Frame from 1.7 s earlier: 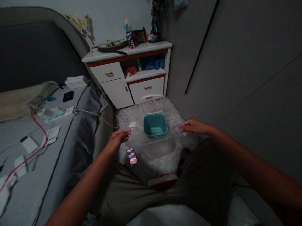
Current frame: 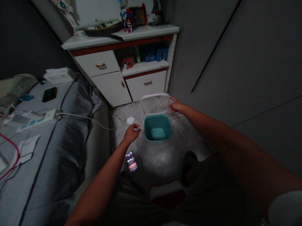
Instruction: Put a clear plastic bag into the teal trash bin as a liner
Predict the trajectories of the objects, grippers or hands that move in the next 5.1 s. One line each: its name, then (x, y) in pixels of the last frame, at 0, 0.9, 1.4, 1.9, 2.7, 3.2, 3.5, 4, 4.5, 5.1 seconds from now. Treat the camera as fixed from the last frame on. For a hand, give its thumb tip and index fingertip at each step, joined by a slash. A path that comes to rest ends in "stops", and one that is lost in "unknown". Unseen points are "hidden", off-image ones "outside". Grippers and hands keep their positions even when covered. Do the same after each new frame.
white hinged bin rim: (156, 104) (158, 128) (158, 128) (158, 128) (158, 128) (158, 128) (158, 127) (157, 125) (155, 104) (155, 103)
left hand: (139, 129)/(140, 127) (141, 138)/(141, 140) (141, 121)/(136, 129) (65, 57)/(118, 85) (129, 87)/(127, 100) (139, 131)/(140, 132) stops
right hand: (168, 107)/(170, 98) (179, 132)/(178, 133) (174, 119)/(179, 124) (241, 39)/(207, 77) (176, 83)/(180, 95) (169, 135)/(171, 136) (167, 140)/(167, 141) (166, 135)/(166, 137) (163, 97)/(161, 95) (169, 97)/(166, 93)

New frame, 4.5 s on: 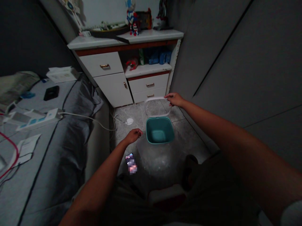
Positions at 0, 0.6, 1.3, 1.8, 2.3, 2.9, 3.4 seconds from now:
clear plastic bag: (160, 161) (160, 161) (160, 159) (166, 104) (158, 135) (165, 148) (174, 147)
left hand: (140, 134)/(142, 135) (142, 134)/(143, 134) (139, 143)/(138, 139) unknown
right hand: (166, 100)/(164, 98) (172, 100)/(169, 96) (181, 147)/(186, 146) (183, 135)/(185, 136) (191, 161)/(192, 163) (210, 106)/(214, 106) (210, 114)/(208, 108)

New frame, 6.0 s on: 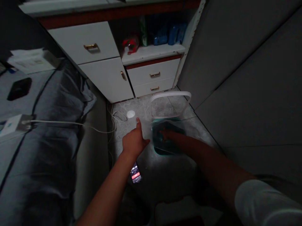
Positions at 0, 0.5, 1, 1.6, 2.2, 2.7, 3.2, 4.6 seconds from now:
left hand: (149, 140)/(137, 117) (148, 133)/(145, 124) (140, 134)/(142, 128) (148, 140)/(153, 136) (149, 143)/(150, 144) (148, 155)/(149, 156) (148, 154)/(149, 156) (157, 134)/(160, 130)

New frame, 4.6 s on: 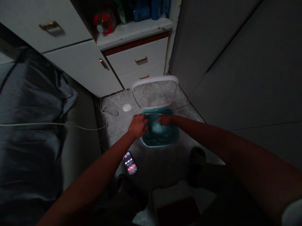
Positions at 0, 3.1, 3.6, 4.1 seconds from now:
left hand: (147, 127)/(149, 122) (145, 146)/(145, 144) stops

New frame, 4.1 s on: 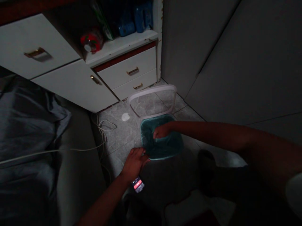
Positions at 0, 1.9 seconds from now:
left hand: (148, 161)/(149, 159) (139, 129)/(137, 123)

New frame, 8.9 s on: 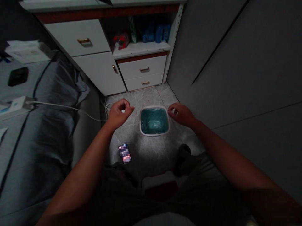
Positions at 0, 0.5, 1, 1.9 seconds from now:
white hinged bin rim: (154, 121) (155, 121) (154, 118) (153, 94)
left hand: (134, 108)/(128, 110) (137, 146)/(137, 146) (139, 146)/(142, 138) (139, 143)/(143, 133)
right hand: (169, 113)/(168, 111) (164, 139)/(163, 139) (167, 132)/(163, 134) (164, 91)/(160, 82)

